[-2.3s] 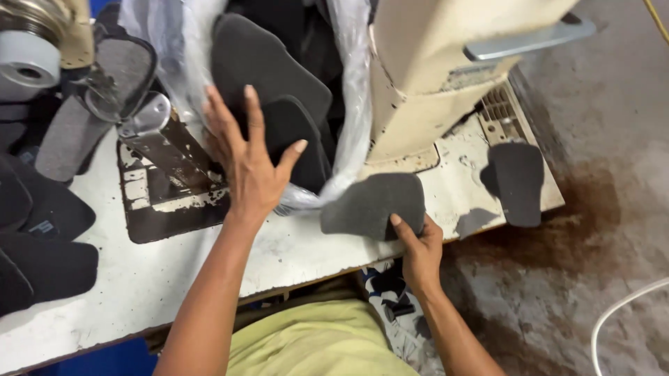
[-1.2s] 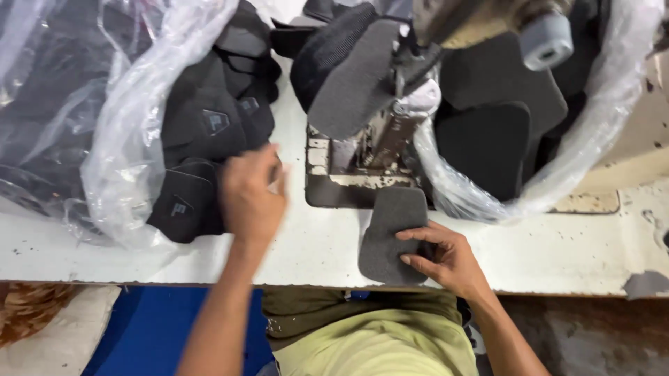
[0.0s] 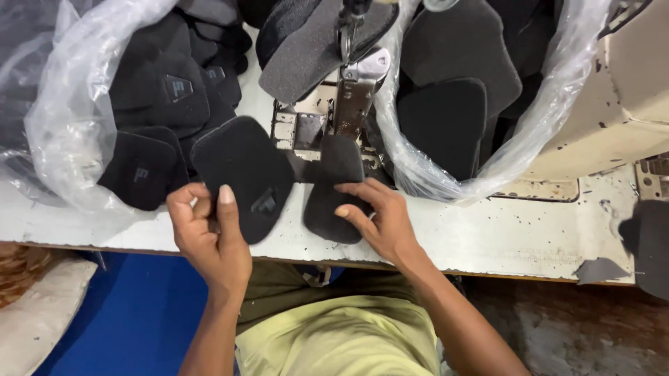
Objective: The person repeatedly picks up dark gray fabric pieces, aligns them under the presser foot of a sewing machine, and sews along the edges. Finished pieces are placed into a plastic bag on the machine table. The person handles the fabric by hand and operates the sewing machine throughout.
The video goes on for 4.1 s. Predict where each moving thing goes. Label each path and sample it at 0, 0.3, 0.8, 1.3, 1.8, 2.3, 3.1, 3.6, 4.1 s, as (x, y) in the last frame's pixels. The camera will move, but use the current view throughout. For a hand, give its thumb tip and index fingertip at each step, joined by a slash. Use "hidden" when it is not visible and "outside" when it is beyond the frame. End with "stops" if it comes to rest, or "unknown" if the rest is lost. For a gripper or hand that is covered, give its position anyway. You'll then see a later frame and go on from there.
gray foam tongue lining: (337, 190) (348, 171) (327, 169) (316, 169) (329, 192) (324, 204) (340, 98) (334, 72) (323, 53)
black logo fabric piece: (243, 178) (301, 178) (284, 163) (287, 165) (320, 155) (307, 164) hidden hidden hidden
left hand: (225, 197)/(212, 194) (290, 187)/(269, 156) (296, 195)/(305, 180) (299, 189)/(304, 177) (316, 223)/(254, 159) (314, 242)/(337, 201) (361, 140)/(337, 72) (332, 125)/(334, 53) (293, 99)/(318, 49)
right hand: (335, 211)/(341, 188) (343, 188)/(349, 181) (328, 193)/(329, 167) (319, 202)/(316, 166) (336, 180)/(346, 150) (326, 184)/(339, 154) (376, 63)/(384, 57) (377, 53)/(386, 58) outside

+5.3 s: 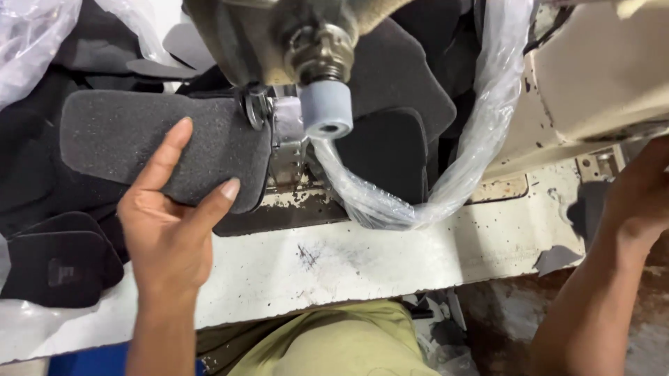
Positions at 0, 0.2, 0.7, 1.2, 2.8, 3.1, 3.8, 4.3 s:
gray foam tongue lining: (167, 146) (170, 137) (183, 125) (220, 176) (200, 122) (216, 95) (196, 112) (196, 112)
gray foam tongue lining: (385, 155) (385, 155) (385, 155) (385, 155) (385, 155) (385, 155) (370, 188) (358, 251)
left hand: (233, 191)/(193, 126) (241, 163)/(191, 104) (157, 150)/(79, 105) (230, 213)/(209, 179) (137, 47)/(182, 50) (185, 8)/outside (301, 220)/(300, 199) (336, 259)/(312, 225)
right hand: (667, 151)/(647, 166) (666, 146)/(647, 148) outside/(653, 150) (668, 151)/(647, 148) unknown

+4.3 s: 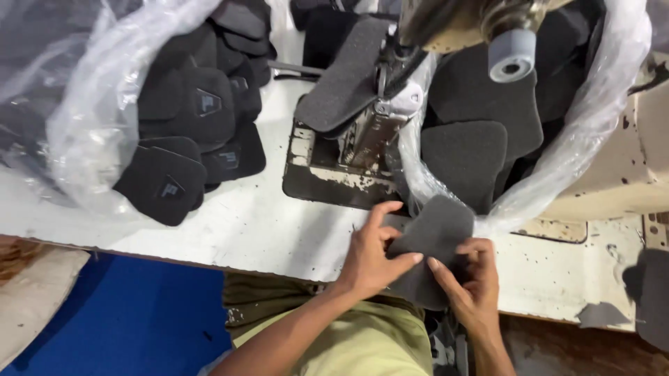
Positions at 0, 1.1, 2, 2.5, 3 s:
gray foam tongue lining: (431, 251) (378, 194) (341, 201) (337, 208) (347, 231)
black logo fabric piece: (190, 104) (270, 159) (305, 259) (323, 221) (345, 178)
left hand: (410, 251)/(395, 213) (252, 144)/(229, 141) (311, 237)/(317, 209) (322, 237)/(325, 209) (332, 266)/(309, 210)
right hand: (446, 265)/(466, 259) (370, 234)/(366, 208) (348, 246)/(348, 207) (338, 242)/(332, 208) (356, 203)/(366, 191)

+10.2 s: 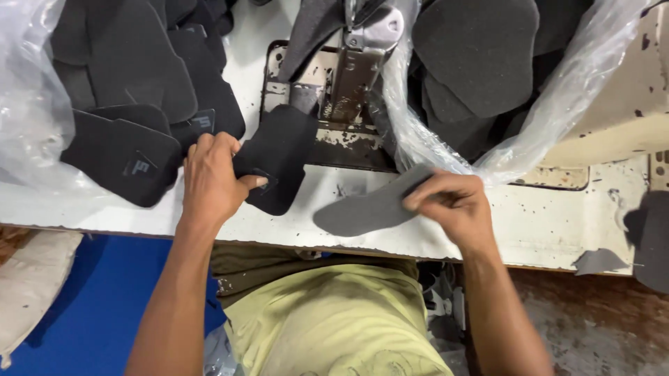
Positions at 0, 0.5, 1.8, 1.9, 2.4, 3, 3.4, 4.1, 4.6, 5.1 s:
gray foam tongue lining: (376, 205) (347, 171) (294, 179) (284, 180) (339, 60) outside outside outside outside outside
black logo fabric piece: (276, 159) (285, 166) (290, 131) (280, 126) hidden hidden hidden hidden hidden hidden
left hand: (260, 182)/(237, 151) (284, 199)/(282, 175) (295, 225)/(309, 186) (293, 230)/(305, 184) (354, 134)/(341, 57) (322, 85)/outside (297, 62)/outside (296, 61)/outside (342, 67)/(312, 3) (265, 24)/outside
right hand: (408, 216)/(407, 203) (354, 188)/(353, 155) (299, 155)/(314, 137) (303, 150)/(307, 130) (381, 47)/(387, 36) (416, 15)/outside outside outside outside outside

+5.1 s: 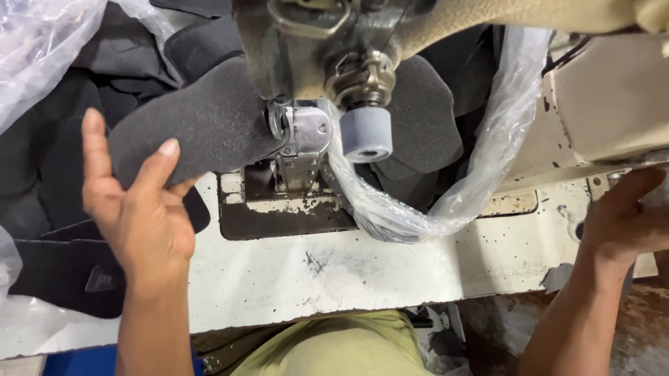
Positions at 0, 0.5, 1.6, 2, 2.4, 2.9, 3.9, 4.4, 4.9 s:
gray foam tongue lining: (193, 131) (267, 210) (264, 96) (280, 122) (217, 145) (217, 145) (217, 145) hidden hidden
gray foam tongue lining: (418, 115) (418, 115) (418, 115) (418, 115) (390, 123) (434, 246) (381, 263) (258, 249) (258, 278)
black logo fabric piece: (65, 178) (65, 178) (65, 178) (65, 178) (67, 170) (101, 190) (246, 264) (221, 229) (244, 224)
left hand: (169, 151)/(97, 105) (243, 221)/(227, 181) (232, 64)/(244, 50) (298, 86)/(311, 93) (132, 205)/(99, 190) (99, 198)/(76, 197) (228, 278)/(215, 246) (234, 250)/(255, 254) (269, 297)/(212, 242)
right hand: (659, 176)/(656, 156) outside (639, 181)/(664, 171) (454, 164)/(476, 143) (442, 156)/(435, 126) (486, 226)/(480, 217) (398, 267)/(399, 258) (275, 268)/(261, 238) (280, 240)/(282, 213)

